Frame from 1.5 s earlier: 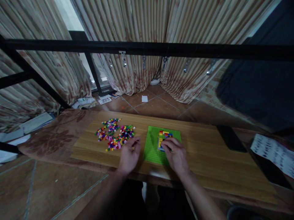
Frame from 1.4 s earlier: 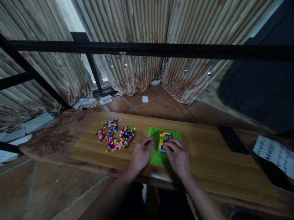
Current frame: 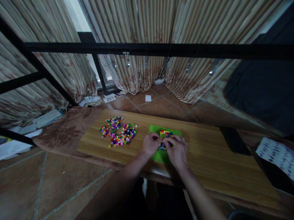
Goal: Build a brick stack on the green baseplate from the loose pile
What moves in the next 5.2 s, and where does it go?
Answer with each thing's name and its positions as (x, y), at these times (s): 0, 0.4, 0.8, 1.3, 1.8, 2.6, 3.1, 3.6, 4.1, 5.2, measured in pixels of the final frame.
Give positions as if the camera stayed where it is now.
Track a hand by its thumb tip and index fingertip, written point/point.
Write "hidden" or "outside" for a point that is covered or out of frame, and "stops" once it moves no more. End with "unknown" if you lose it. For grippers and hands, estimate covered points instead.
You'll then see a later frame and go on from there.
left hand: (161, 139)/(161, 140) (161, 139)/(161, 139) (162, 139)/(160, 139) (161, 139)/(160, 140) (160, 137)/(161, 140) (111, 157)/(113, 155) (111, 154)/(111, 148) (111, 154)/(111, 149) (112, 152)/(112, 146) (105, 143)/(107, 141)
right hand: (165, 140)/(163, 141) (165, 143)/(164, 139) (163, 141)/(162, 139) (163, 141)/(162, 141) (174, 143)/(172, 140) (135, 162)/(132, 160) (122, 147)/(120, 145) (118, 148)/(116, 147) (126, 142)/(124, 138) (115, 135)/(115, 135)

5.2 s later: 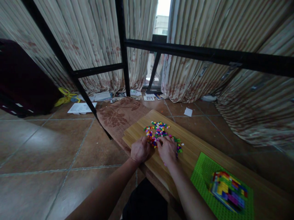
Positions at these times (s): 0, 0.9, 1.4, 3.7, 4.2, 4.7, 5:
pile of loose colorful bricks: (161, 134) (162, 145) (161, 145) (166, 144) stops
left hand: (147, 143)/(149, 141) (146, 143)/(148, 142) (145, 140)/(145, 133) (154, 134)/(152, 128) (171, 166)/(165, 147) (163, 162)/(157, 145) (155, 159)/(155, 145)
right hand: (159, 140)/(158, 140) (148, 129)/(148, 125) (161, 127)/(161, 123) unknown

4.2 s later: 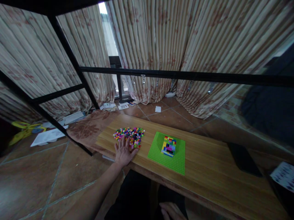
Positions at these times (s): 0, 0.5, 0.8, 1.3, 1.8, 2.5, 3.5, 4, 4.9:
small red brick: (139, 148) (139, 148) (139, 148) (138, 147) (153, 169) (184, 177) (170, 143) hidden hidden
left hand: (137, 149)/(130, 138) (130, 148)/(124, 138) (125, 149)/(123, 139) (125, 150)/(122, 139) (126, 148)/(122, 138) (145, 162)/(144, 150) (166, 158)/(165, 144) (166, 159)/(165, 144) (165, 160)/(165, 145)

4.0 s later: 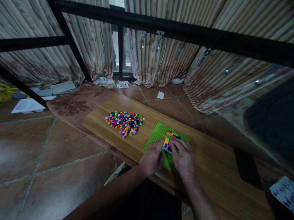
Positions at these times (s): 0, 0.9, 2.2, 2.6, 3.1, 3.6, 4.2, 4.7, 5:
small green brick: hidden hidden (131, 136) (147, 147) (177, 143) (172, 142) (172, 141) (172, 140) hidden
left hand: (163, 157)/(167, 140) (163, 157)/(166, 141) (124, 148)/(128, 140) (126, 148)/(129, 140) (139, 144)/(142, 138) stops
right hand: (172, 144)/(168, 142) (172, 147)/(170, 142) (135, 135)/(134, 135) (148, 150)/(145, 146) (179, 146)/(175, 143) (173, 143)/(170, 140) (173, 143)/(171, 142) (172, 142)/(171, 144) (173, 143)/(172, 141)

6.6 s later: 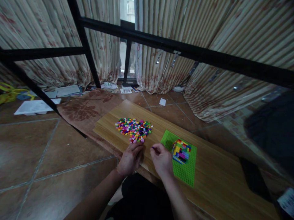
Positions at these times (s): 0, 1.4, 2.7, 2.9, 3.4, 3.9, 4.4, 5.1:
small purple brick: (152, 148) (186, 147) hidden hidden hidden hidden hidden hidden
right hand: (152, 148)/(151, 149) (188, 154)/(186, 147) (187, 154)/(185, 148) (187, 154)/(184, 147) (188, 153)/(183, 147) (191, 162)/(190, 156) (151, 142)/(147, 139) (150, 140)/(146, 142)

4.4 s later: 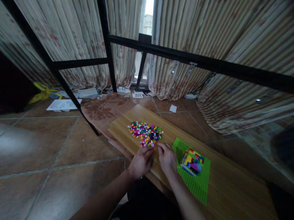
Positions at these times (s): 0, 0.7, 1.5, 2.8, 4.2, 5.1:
small dark brick: hidden (157, 142) (199, 161) hidden hidden hidden
small pink brick: hidden hidden hidden hidden (152, 145) (205, 169)
right hand: (161, 147)/(156, 144) (160, 145)/(156, 146) (202, 164)/(196, 160) (201, 163)/(195, 156) (155, 143)/(153, 144) (210, 173)/(204, 170)

